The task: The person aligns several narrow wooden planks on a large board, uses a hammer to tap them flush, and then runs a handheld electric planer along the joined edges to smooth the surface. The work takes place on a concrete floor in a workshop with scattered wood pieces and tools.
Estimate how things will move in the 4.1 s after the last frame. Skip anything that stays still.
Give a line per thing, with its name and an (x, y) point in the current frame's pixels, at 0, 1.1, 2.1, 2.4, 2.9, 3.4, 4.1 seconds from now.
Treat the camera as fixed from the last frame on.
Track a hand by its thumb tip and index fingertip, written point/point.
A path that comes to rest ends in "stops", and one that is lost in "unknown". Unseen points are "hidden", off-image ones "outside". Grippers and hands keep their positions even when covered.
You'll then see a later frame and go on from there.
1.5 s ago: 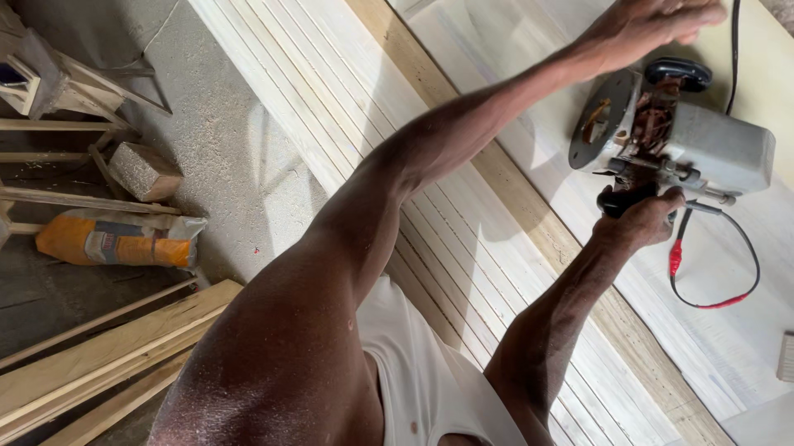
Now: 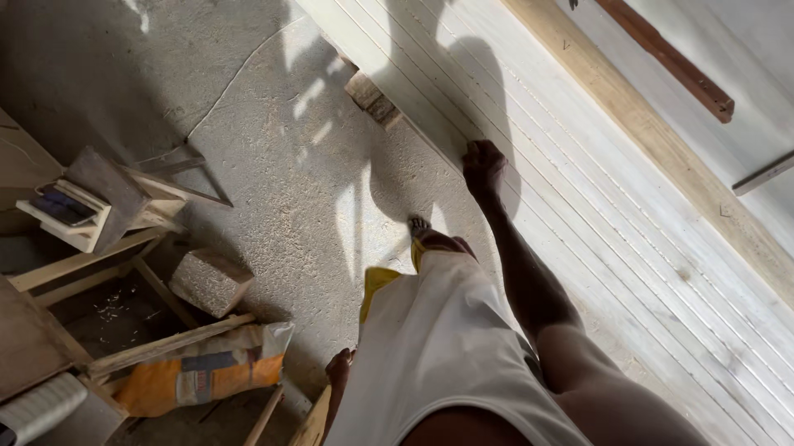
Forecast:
claw hammer with wooden handle: (645, 37) (645, 37) (645, 37) (645, 37) (651, 46) outside outside
small pale wooden block: hidden outside (736, 61) (540, 84) (399, 90) outside outside
left hand: (356, 337)/(358, 338) (386, 68)/(389, 57) (535, 75)/(527, 55) (541, 96)/(527, 102) (385, 89)/(396, 95) outside outside
right hand: (470, 145)/(468, 149) (667, 217)/(678, 216) (725, 73)/(778, 40) (598, 79)/(607, 69) (695, 99)/(719, 104) outside outside

